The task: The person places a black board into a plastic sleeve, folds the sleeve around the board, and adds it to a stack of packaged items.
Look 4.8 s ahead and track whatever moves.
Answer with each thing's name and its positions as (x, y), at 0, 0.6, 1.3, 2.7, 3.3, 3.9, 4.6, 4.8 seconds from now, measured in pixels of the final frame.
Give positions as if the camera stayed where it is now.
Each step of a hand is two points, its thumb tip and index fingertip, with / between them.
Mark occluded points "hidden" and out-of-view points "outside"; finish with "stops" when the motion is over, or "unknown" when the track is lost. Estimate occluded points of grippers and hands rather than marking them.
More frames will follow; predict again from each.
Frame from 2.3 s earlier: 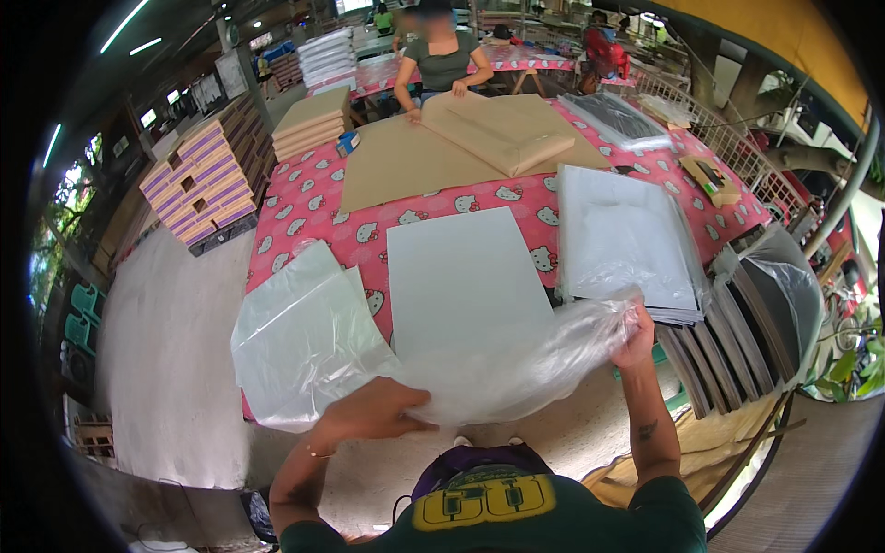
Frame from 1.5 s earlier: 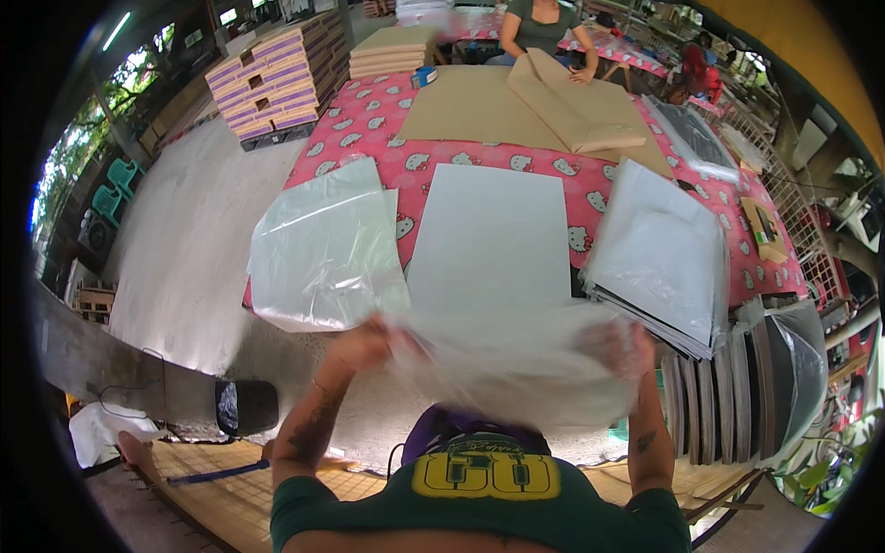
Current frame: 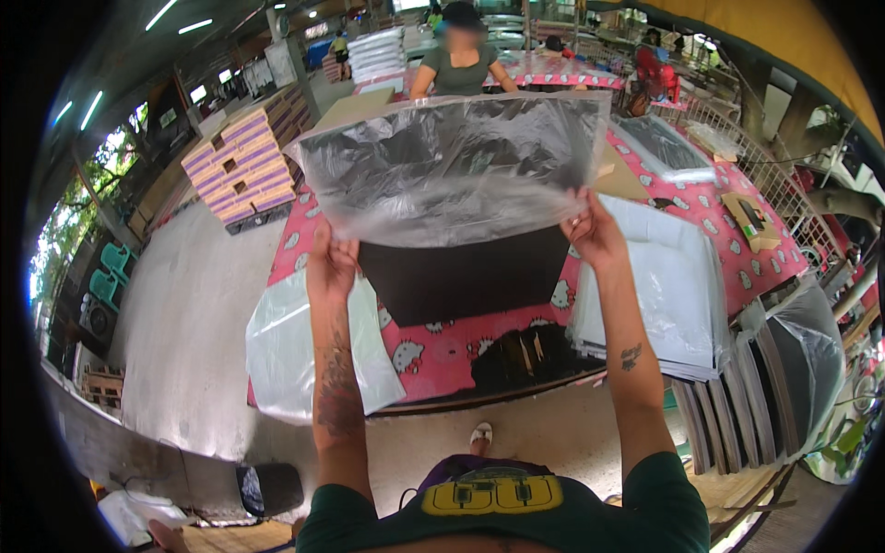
black board with white back: (456, 207) (449, 186) (649, 287) (651, 269) (667, 236) (679, 216) (670, 219) (670, 218)
clear plastic sleeve: (454, 166) (454, 174) (654, 283) (669, 251) (678, 225) (696, 203) stops
bundle of plastic-sleeved boards: (657, 288) (657, 288) (657, 288) (667, 236) (684, 208) (701, 188) (702, 196) (703, 196)
left hand: (321, 227)/(328, 213) (409, 311)/(404, 313) (563, 330)/(558, 328) (616, 234)/(601, 221) (614, 196)/(598, 172) outside (683, 97)/(633, 104) (684, 99)/(634, 100)
right hand: (592, 191)/(583, 187) (554, 300)/(558, 301) (719, 357)/(736, 365) (729, 276)/(733, 270) (756, 273)/(759, 263) (733, 141)/(739, 147) (742, 125)/(739, 107) (753, 92)/(767, 81)

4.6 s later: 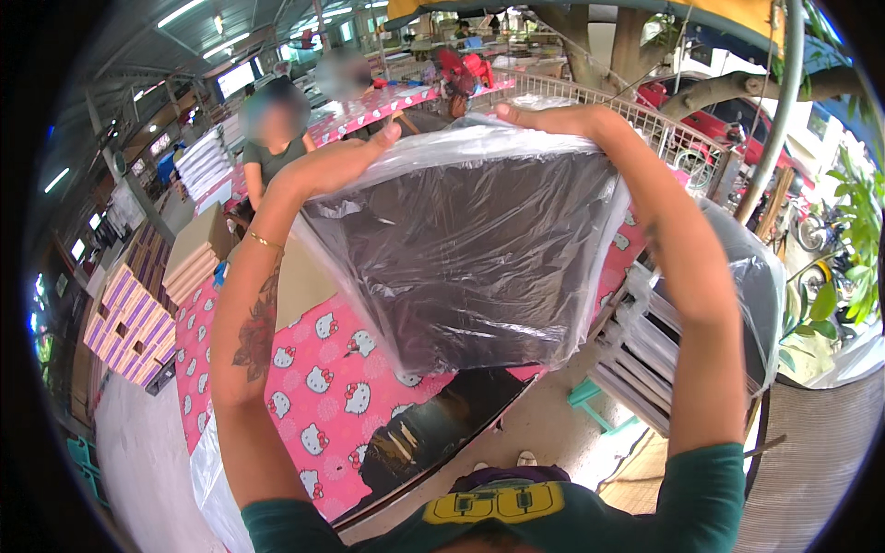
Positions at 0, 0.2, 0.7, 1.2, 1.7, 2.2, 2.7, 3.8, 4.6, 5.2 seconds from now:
black board with white back: (473, 256) (472, 256) (462, 267) (470, 251) (514, 221) (504, 241) (546, 224) (796, 252) (790, 249) (762, 249)
clear plastic sleeve: (473, 252) (473, 252) (462, 262) (470, 247) (514, 217) (503, 236) (547, 222) (796, 252) (790, 249) (761, 250)
bundle of plastic-sleeved boards: (470, 238) (470, 238) (462, 251) (467, 236) (508, 207) (498, 228) (542, 222) (778, 263) (775, 266) (751, 266)
left hand: (394, 128)/(366, 158) (398, 128)/(366, 151) (384, 128)/(373, 130) (330, 256)/(312, 237) (351, 255)/(339, 239) (361, 291)/(366, 277) (391, 236)/(384, 238) (759, 193)/(740, 190) (725, 206)/(723, 186) (662, 230)/(660, 237)
right hand: (499, 110)/(499, 83) (499, 55)/(531, 26) (469, 123)/(499, 118) (613, 195)/(590, 196) (631, 210)/(598, 207) (637, 254)/(602, 238) (626, 273)/(616, 269) (736, 297)/(750, 300) (721, 317)/(741, 330) (721, 327)/(735, 329)

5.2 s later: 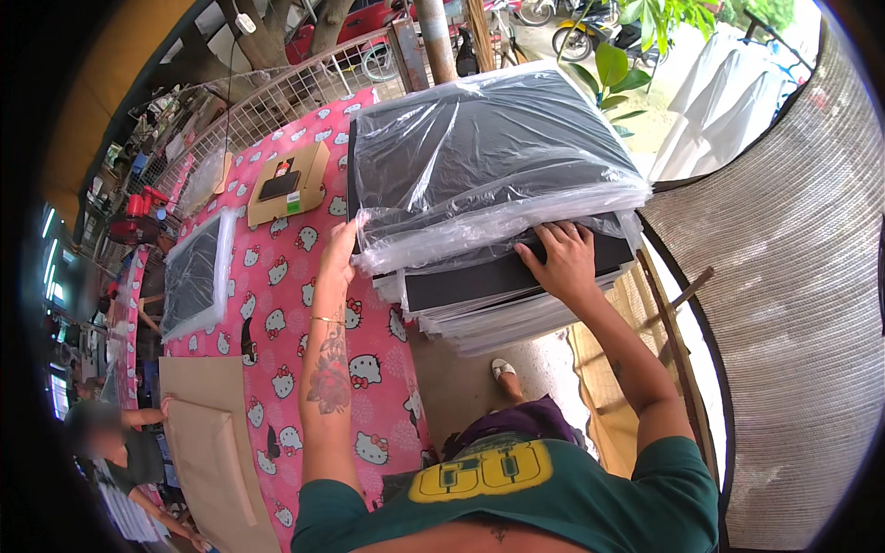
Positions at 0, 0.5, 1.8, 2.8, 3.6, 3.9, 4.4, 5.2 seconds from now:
black board with white back: (487, 152) (471, 157) (505, 348) hidden hidden hidden hidden hidden
clear plastic sleeve: (487, 155) (471, 160) (505, 348) hidden hidden hidden hidden hidden
bundle of plastic-sleeved boards: (492, 171) (477, 178) (506, 363) hidden hidden hidden hidden hidden
left hand: (362, 214)/(370, 220) (358, 221)/(371, 221) outside outside outside outside outside outside
right hand: (522, 246)/(541, 226) (608, 160)/(614, 171) outside outside outside outside outside outside

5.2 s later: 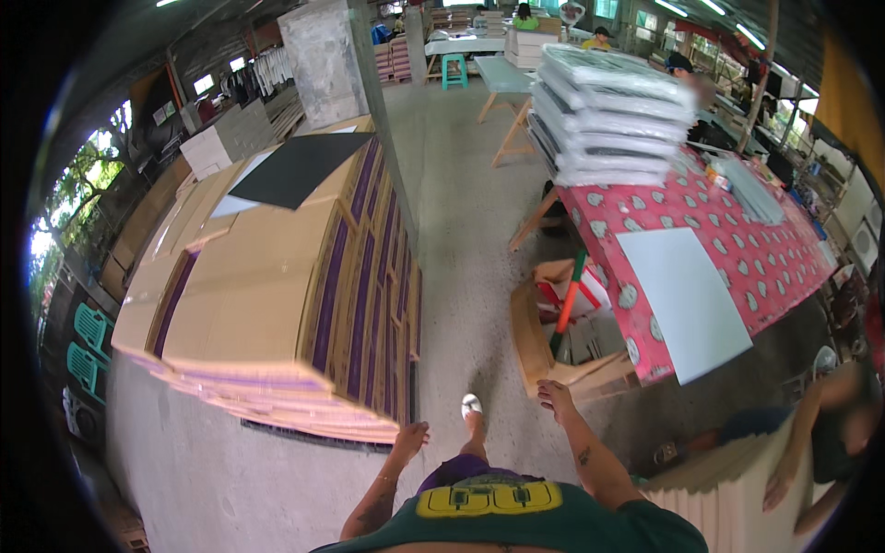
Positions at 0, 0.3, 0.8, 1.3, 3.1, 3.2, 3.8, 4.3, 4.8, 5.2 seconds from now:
left hand: (427, 422)/(430, 431) (471, 274)/(469, 279) (457, 166)/(456, 171) (441, 102)/(440, 105) (463, 55)/(463, 57) (472, 53)/(473, 55) (514, 51)/(515, 53) (548, 50)/(549, 52) (577, 51)/(578, 53) (597, 56)/(598, 58)
right hand: (543, 389)/(537, 392) (536, 324)/(533, 328) (481, 167)/(479, 175) (494, 154)/(494, 157) (474, 70)/(475, 73) (483, 79)/(483, 82) (525, 71)/(525, 73) (549, 69)/(548, 70) (583, 73)/(582, 74) (605, 68)/(605, 70)

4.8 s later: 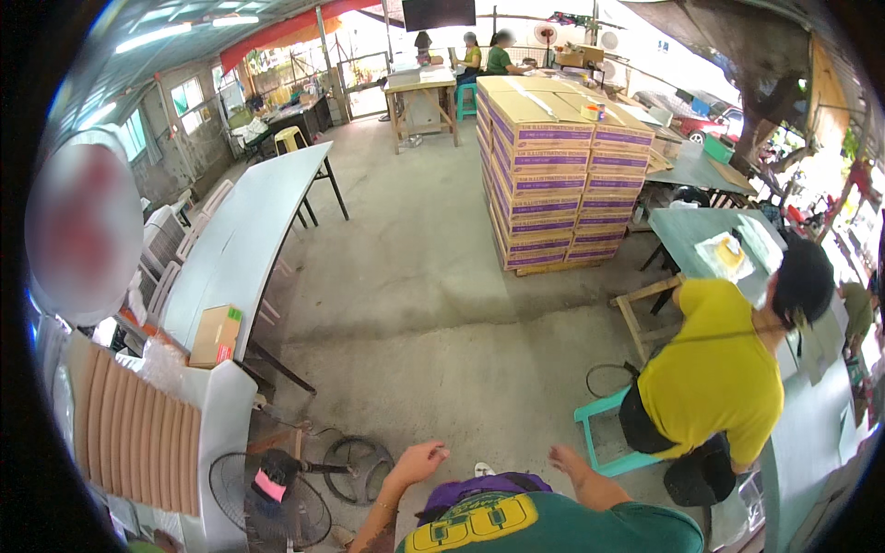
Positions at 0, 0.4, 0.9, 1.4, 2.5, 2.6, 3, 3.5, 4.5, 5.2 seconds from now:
left hand: (448, 453)/(443, 446) (398, 318)/(397, 319) (373, 251)/(371, 257) (351, 233)/(349, 240) (366, 228)/(368, 234) (366, 221)/(369, 227) (353, 219)/(355, 225) (363, 213)/(365, 218) (360, 247)/(363, 253) (346, 251)/(349, 258)
right hand: (553, 445)/(550, 448) (471, 321)/(470, 324) (450, 277)/(450, 281) (385, 255)/(386, 259) (457, 282)/(456, 284) (449, 278)/(449, 281) (401, 244)/(402, 247) (396, 302)/(395, 305) (390, 342)/(388, 344) (398, 299)/(400, 301)

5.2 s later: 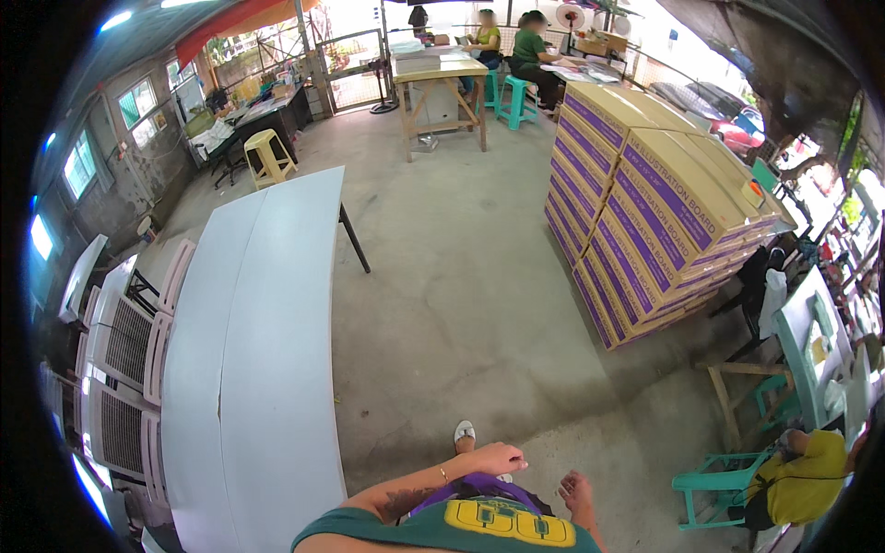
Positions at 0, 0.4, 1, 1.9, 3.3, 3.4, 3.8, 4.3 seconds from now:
left hand: (525, 466)/(520, 464) (526, 463)/(521, 461) (543, 475)/(537, 473) outside unknown
right hand: (574, 476)/(571, 473) (567, 490)/(563, 491) (574, 496)/(571, 496) outside unknown

